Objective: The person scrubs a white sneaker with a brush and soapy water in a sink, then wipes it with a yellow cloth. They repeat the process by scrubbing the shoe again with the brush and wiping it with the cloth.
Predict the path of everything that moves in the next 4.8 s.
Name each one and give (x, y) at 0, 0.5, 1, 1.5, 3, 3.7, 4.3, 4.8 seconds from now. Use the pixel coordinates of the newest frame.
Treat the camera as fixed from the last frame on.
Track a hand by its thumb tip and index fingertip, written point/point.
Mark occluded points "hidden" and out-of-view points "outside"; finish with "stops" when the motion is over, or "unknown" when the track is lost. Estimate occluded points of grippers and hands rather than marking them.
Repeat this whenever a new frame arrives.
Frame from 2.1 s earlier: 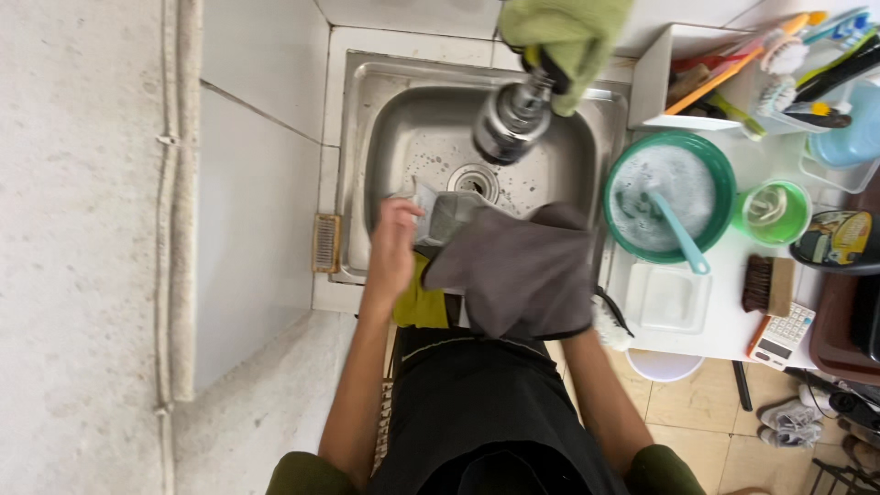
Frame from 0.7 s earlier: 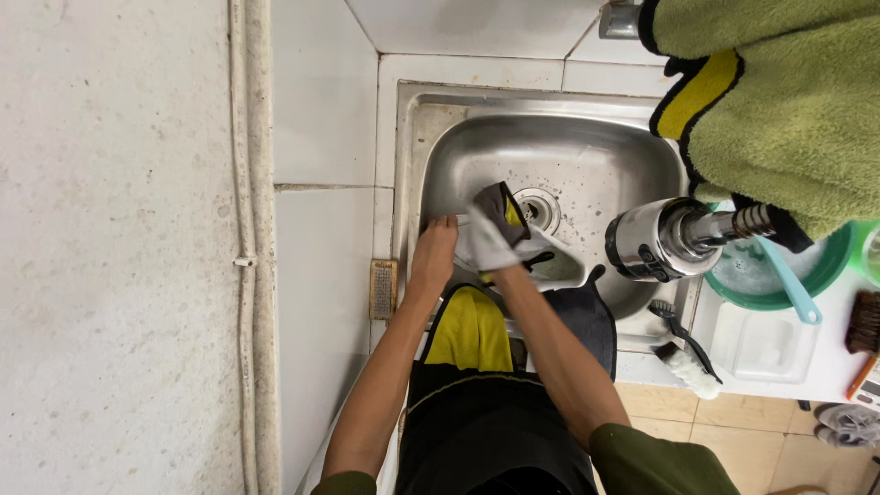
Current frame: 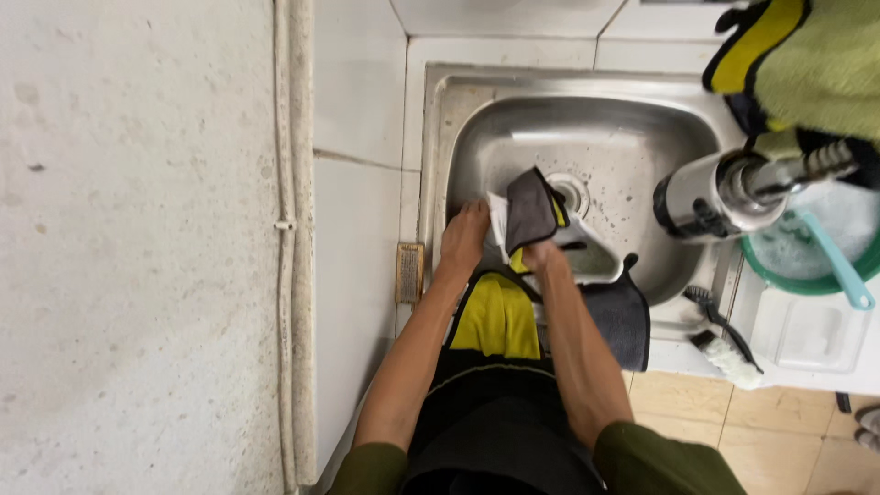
white sneaker: (550, 250) (556, 251) (559, 265) (568, 246) (567, 246) (561, 238) (573, 257) (571, 256)
yellow and grey cloth: (532, 213) (519, 211) (538, 227) (522, 224) (541, 220) (515, 233) (540, 269) (546, 266)
left hand: (471, 236)/(480, 207) (467, 230)/(477, 215) (516, 213)/(520, 191) (517, 206)/(514, 178) (499, 195)/(510, 186) (481, 187)/(504, 169) (499, 195)/(529, 200) (479, 206)/(502, 231)
right hand: (561, 193)/(546, 180) (512, 188)/(493, 182) (524, 211)/(513, 213) (513, 236)/(506, 242) (521, 228)/(522, 241) (491, 258)/(495, 266) (539, 272)/(543, 295) (542, 234)/(531, 265)

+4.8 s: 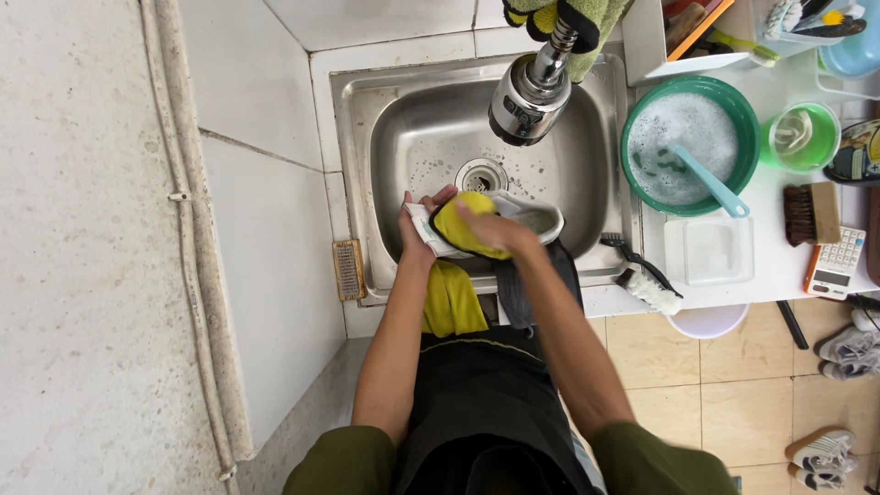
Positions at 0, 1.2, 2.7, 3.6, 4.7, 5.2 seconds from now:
white sneaker: (498, 220) (497, 213) (570, 220) (539, 225) (643, 236) (672, 235)
yellow and grey cloth: (467, 224) (475, 229) outside (813, 238) stops
black scrub brush with white bristles: (649, 292) (649, 292) hidden (639, 288) (752, 238) (700, 245)
left hand: (409, 192)/(433, 211) (468, 196)/(448, 178) (797, 306)/(795, 282) (577, 222)/(556, 206) (611, 234)/(602, 262) (625, 224)/(614, 259)
right hand: (450, 190)/(459, 230) (446, 220)/(451, 239) outside (633, 306)/(644, 277) (766, 235)/(755, 225) (692, 257)/(708, 230)

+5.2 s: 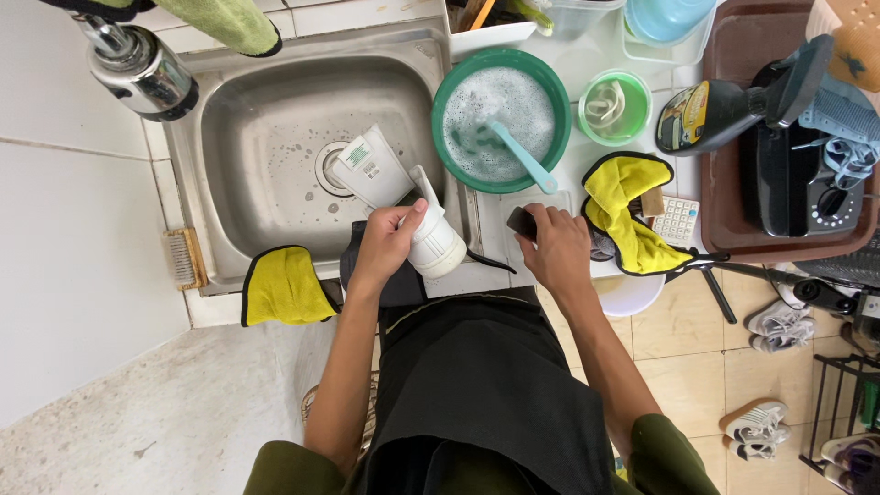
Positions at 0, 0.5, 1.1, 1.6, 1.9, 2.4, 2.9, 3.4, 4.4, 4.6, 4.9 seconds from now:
white sneaker: (413, 213) (406, 216) (374, 215) (311, 238) (326, 273) (342, 300) (339, 300) (323, 311) (340, 311) (335, 314) (351, 298)
black scrub brush with white bristles: (524, 224) (534, 228) (555, 215) (374, 266) (375, 287) (372, 254) (360, 250) (384, 272) (389, 269) (386, 274) (393, 215)
left hand: (421, 204)/(414, 240) (397, 197)/(399, 237) (352, 192)/(382, 230) (317, 230)/(387, 240) (339, 262)/(360, 265) (387, 315)/(381, 245) (380, 338)/(388, 281) (374, 362)/(366, 255) (405, 354)/(387, 261) (406, 351)/(370, 252) (413, 349)/(380, 253)
right hand: (519, 237)/(529, 209) (523, 227)/(543, 205) (528, 227)/(548, 196) (371, 276)/(358, 240) (374, 318)/(357, 292) (381, 296)/(362, 274) (373, 301)/(354, 294) (394, 314)/(371, 299) (393, 307)/(383, 276) (382, 291)/(370, 261) (390, 235)/(391, 208)

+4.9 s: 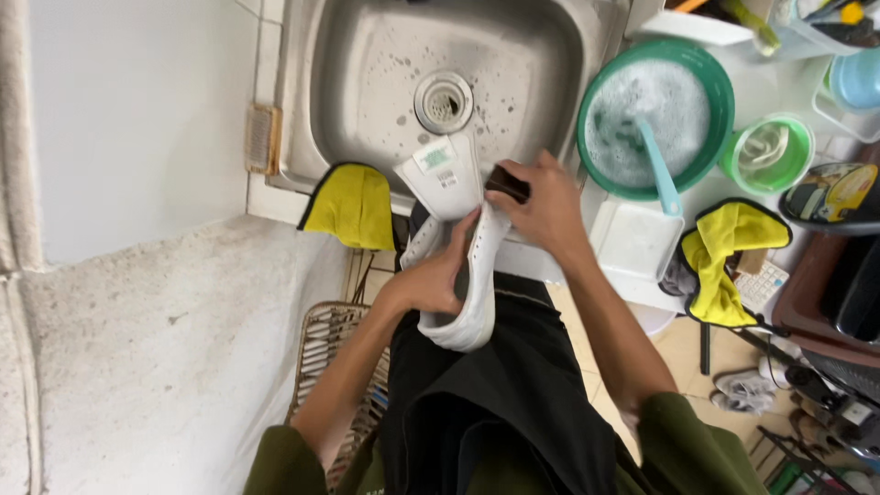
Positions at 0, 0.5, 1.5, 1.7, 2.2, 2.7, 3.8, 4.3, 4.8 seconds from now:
white sneaker: (465, 261) (460, 262) (474, 215) (479, 216) (476, 179) (479, 187) (484, 200) (474, 186) (479, 196)
black scrub brush with white bristles: (507, 184) (492, 216) (479, 287) (537, 245) (478, 246) (499, 226) (499, 258) (490, 244) (554, 207)
left hand: (480, 324)/(474, 216) (469, 316)/(468, 210) (488, 251)/(489, 226) (496, 233)/(514, 184) (504, 224)/(514, 182) (498, 227)/(517, 206) (474, 200)/(510, 226) (420, 194)/(507, 228) (361, 201)/(494, 208)
right hand: (492, 202)/(501, 174) (470, 246)/(470, 207) (487, 291)/(468, 277) (510, 272)/(501, 252) (494, 251)/(482, 226) (478, 257)/(463, 226) (492, 270)/(491, 239) (485, 253)/(478, 220) (549, 268)/(507, 223)

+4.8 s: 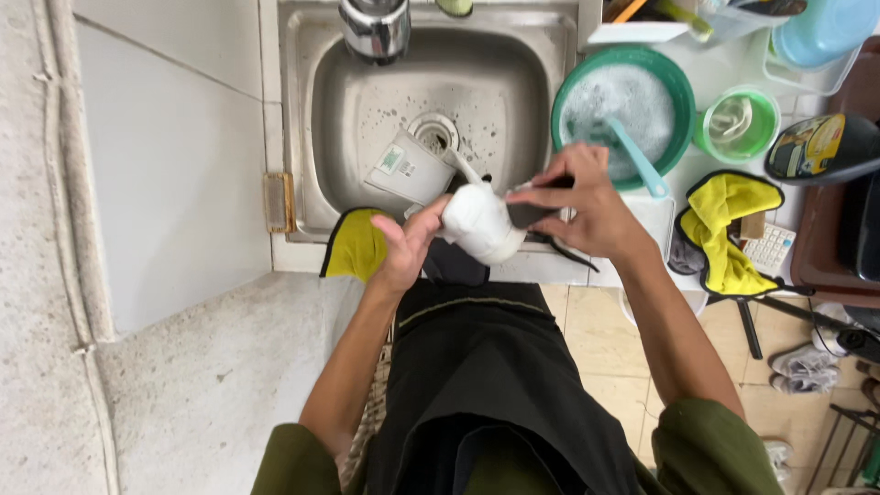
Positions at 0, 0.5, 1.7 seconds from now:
white sneaker: (467, 209) (452, 211) (448, 247)
black scrub brush with white bristles: (536, 206) (480, 252) (482, 265)
left hand: (366, 231)/(484, 217) (381, 238)/(495, 215) (460, 312)/(446, 220)
right hand: (543, 260)/(499, 229) (488, 245)/(471, 214) (482, 280)/(462, 256)

